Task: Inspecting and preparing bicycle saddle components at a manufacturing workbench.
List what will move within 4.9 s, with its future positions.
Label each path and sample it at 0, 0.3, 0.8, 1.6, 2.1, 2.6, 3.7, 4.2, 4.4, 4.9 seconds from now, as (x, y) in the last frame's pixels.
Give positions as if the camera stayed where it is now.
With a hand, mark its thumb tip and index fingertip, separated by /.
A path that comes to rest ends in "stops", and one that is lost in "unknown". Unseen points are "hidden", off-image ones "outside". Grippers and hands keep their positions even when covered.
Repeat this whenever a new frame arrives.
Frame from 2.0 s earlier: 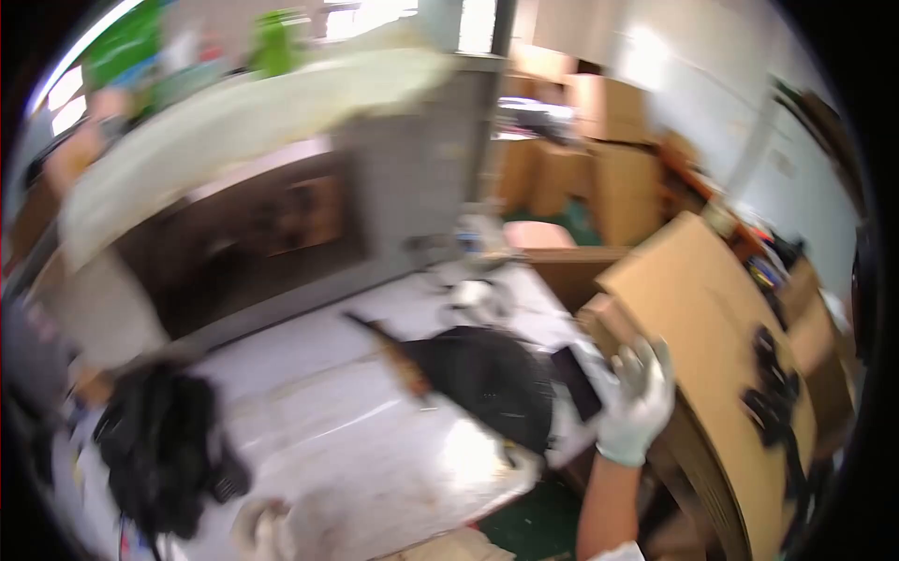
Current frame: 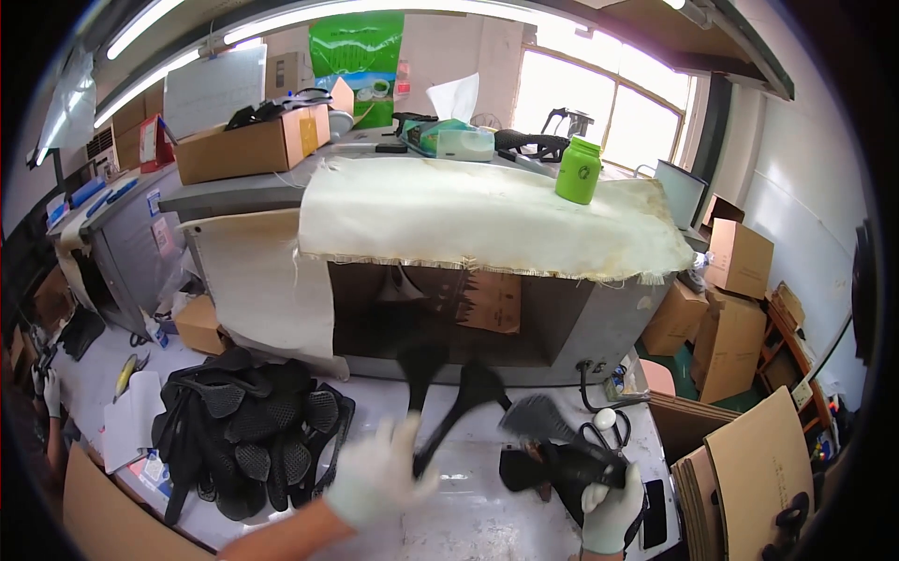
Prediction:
black honeycomb saddle pad: (447, 400) (413, 512) (413, 512) (413, 512) (413, 512) (413, 512) (413, 512) (413, 512) (402, 516) (375, 533)
black honeycomb saddle pad: (551, 446) (493, 309) (473, 293) (473, 293) (473, 293) (473, 293) (482, 302) (477, 295) stops
smooth black saddle shell: (399, 288) (399, 288) (389, 291) (442, 493) (457, 508) (540, 523) (519, 536) (524, 544) outside outside
smooth black saddle shell: hidden hidden hidden hidden hidden (373, 434) (403, 293) stops
left hand: (432, 467)/(412, 421) outside/(363, 550) outside/(365, 557) outside unknown
right hand: (625, 464)/(605, 466) (563, 353)/(536, 354) (427, 301)/(417, 301) (528, 487)/(510, 462) (538, 507)/(519, 487) outside/(563, 548) outside outside outside outside

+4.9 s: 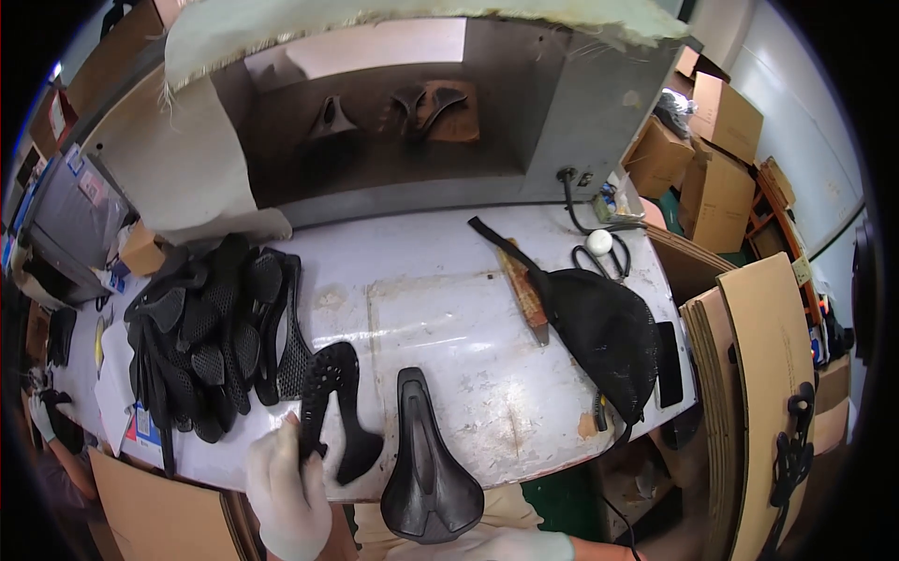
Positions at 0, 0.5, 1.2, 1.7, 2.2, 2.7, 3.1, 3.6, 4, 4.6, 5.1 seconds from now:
black honeycomb saddle pad: (337, 414) (406, 425) (418, 447) (420, 458) (424, 467) (427, 473) (434, 473) (433, 473) (435, 474) (437, 476) (427, 475)
smooth black saddle shell: (426, 466) (409, 452) (415, 452) (418, 461) (423, 474) (426, 480) (432, 484) (430, 486) (432, 483) (436, 483) (427, 480)
left hand: (306, 460)/(285, 418) (391, 481)/(381, 418) (402, 467)/(389, 412) (411, 483)/(399, 440) (416, 472)/(397, 425) (405, 449)/(401, 404) (408, 447)/(404, 401) (407, 447)/(404, 401) (410, 443)/(407, 402) (417, 473)/(409, 426) outside/(403, 509)
right hand: outside (437, 466)/(436, 409) (445, 463)/(436, 412) (446, 474)/(433, 425) (440, 470)/(434, 426) (454, 507)/(433, 459) (492, 541)/(462, 509) (485, 540)/(457, 509) (484, 555)/(457, 511) (480, 517)/(458, 504) (477, 516)/(456, 501)

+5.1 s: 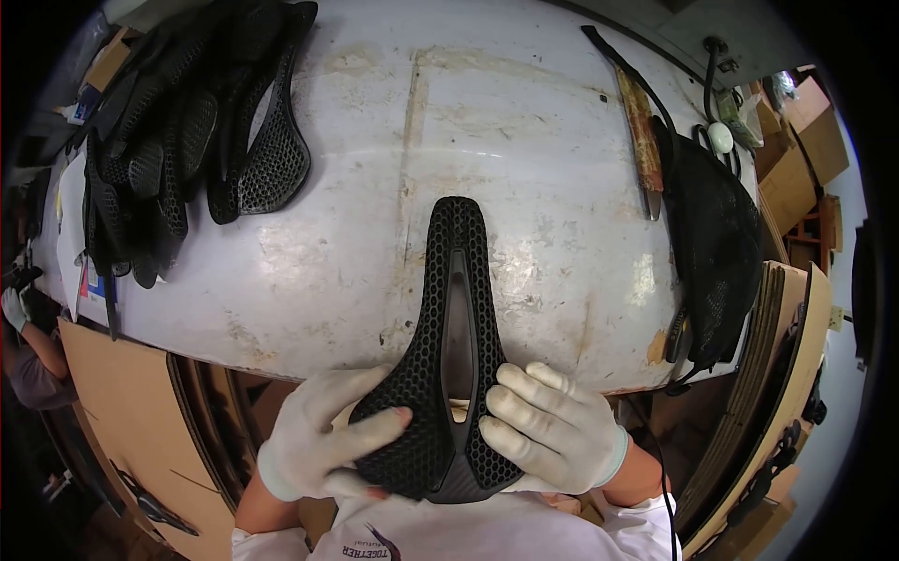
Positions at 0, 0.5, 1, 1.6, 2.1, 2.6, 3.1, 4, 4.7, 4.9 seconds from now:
black honeycomb saddle pad: (454, 362) (458, 364) (453, 360) (452, 355) (449, 359) (453, 443) (451, 457) (426, 483) (385, 488) (389, 476)
smooth black saddle shell: (457, 376) (462, 377) (456, 374) (453, 367) (452, 369) (453, 456) (455, 455) (410, 458) (381, 470) (403, 457)
left hand: (393, 506)/(410, 418) (406, 499)/(415, 423) (414, 500)/(421, 423) (410, 449)/(432, 439) (433, 336)/(428, 283) (450, 462)/(443, 392) (441, 474)/(450, 426) (403, 472)/(424, 447) (244, 531)/(207, 453) (200, 494)/(296, 437)
right hand: (511, 445)/(492, 419) (508, 444)/(491, 421) (510, 450)/(488, 422) (504, 452)/(481, 425) (500, 439)/(480, 422) (487, 486)/(482, 410) (469, 506)/(495, 440) (436, 504)/(486, 476) (474, 508)/(520, 485) (501, 493)/(532, 461)

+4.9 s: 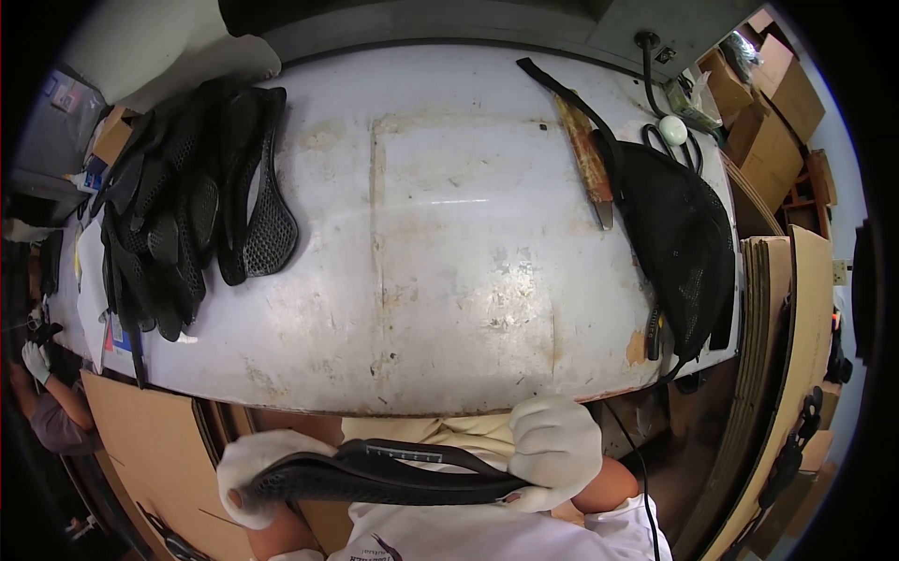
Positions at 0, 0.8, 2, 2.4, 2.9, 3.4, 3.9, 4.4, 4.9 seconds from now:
black honeycomb saddle pad: (382, 485) (417, 488) (408, 497) (444, 447) (437, 443) (437, 441) (427, 426) (418, 425) (451, 348)
smooth black saddle shell: (393, 468) (423, 473) (410, 459) (448, 402) (442, 399) (441, 396) (437, 386) (432, 385) (460, 367)
left hand: (221, 499)/(305, 458) (321, 506)/(364, 468) (396, 540)/(381, 477) (409, 475)/(407, 432) (407, 479)/(404, 435) (407, 448)/(390, 427) (428, 452)/(393, 411) (436, 443)/(383, 413) (423, 464)/(366, 327)
right hand: (491, 500)/(517, 468) (513, 513)/(536, 471) (437, 491)/(493, 443) (465, 461)/(543, 432) (464, 455)/(551, 429) (452, 458)/(540, 430) (451, 445)/(532, 401) (440, 439)/(527, 409) (504, 403)/(524, 348)

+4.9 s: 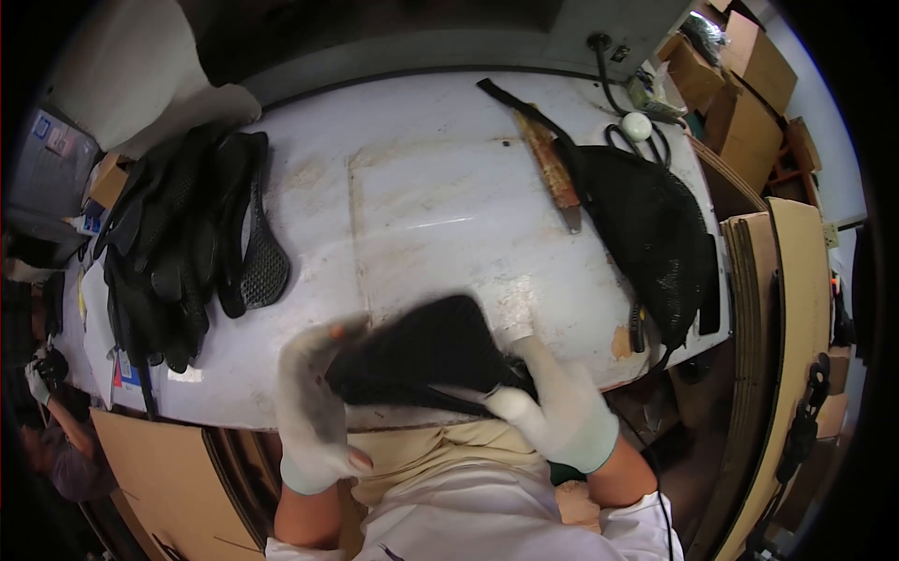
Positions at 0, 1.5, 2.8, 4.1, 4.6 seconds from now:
black honeycomb saddle pad: (428, 358) (432, 485) (432, 476) (464, 462) (468, 463)
smooth black saddle shell: (438, 374) (438, 469) (425, 427) (437, 421) (441, 419)
left hand: (409, 464)/(350, 345) (418, 514)/(430, 481) (430, 490)/(421, 455) (454, 490)/(447, 448) (460, 493)/(448, 449)
right hand: (483, 404)/(503, 353) (471, 515)/(472, 474) (469, 473)/(449, 456) (476, 470)/(467, 443) (454, 484)/(468, 442)

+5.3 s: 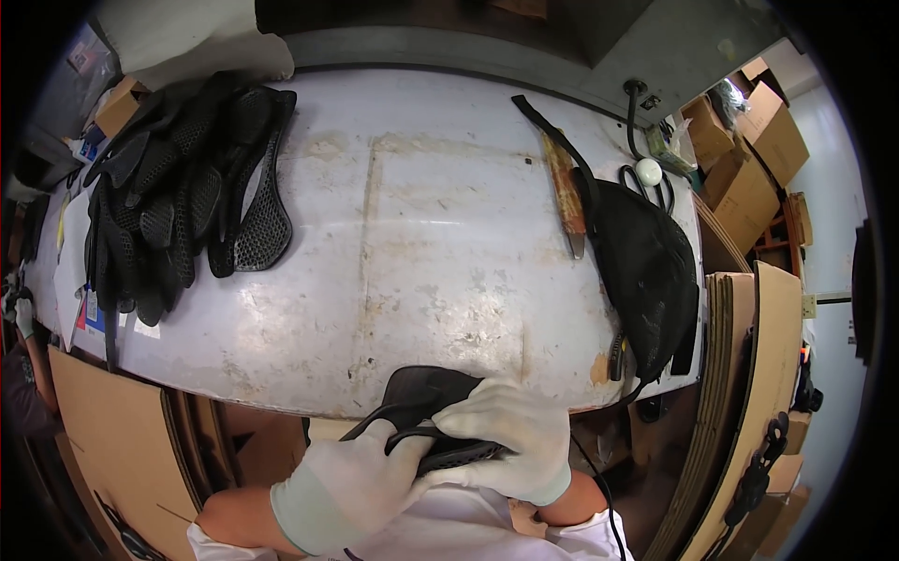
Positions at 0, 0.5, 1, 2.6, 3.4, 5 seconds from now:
black honeycomb saddle pad: (452, 457) (415, 464) (429, 495) (458, 464) (449, 477) (792, 384)
smooth black saddle shell: (431, 414) (437, 462) (433, 489) (461, 449) (454, 459) (789, 387)
left hand: (431, 484)/(420, 444) (391, 493)/(417, 442) (418, 509)/(425, 470) (448, 472)/(455, 403) (445, 454)/(427, 448) (230, 300)/(274, 258)
right hand: (434, 477)/(448, 423) (504, 461)/(457, 447) (468, 491)/(457, 469) (473, 459)/(477, 420) (475, 436)/(468, 436) (758, 428)/(758, 420)

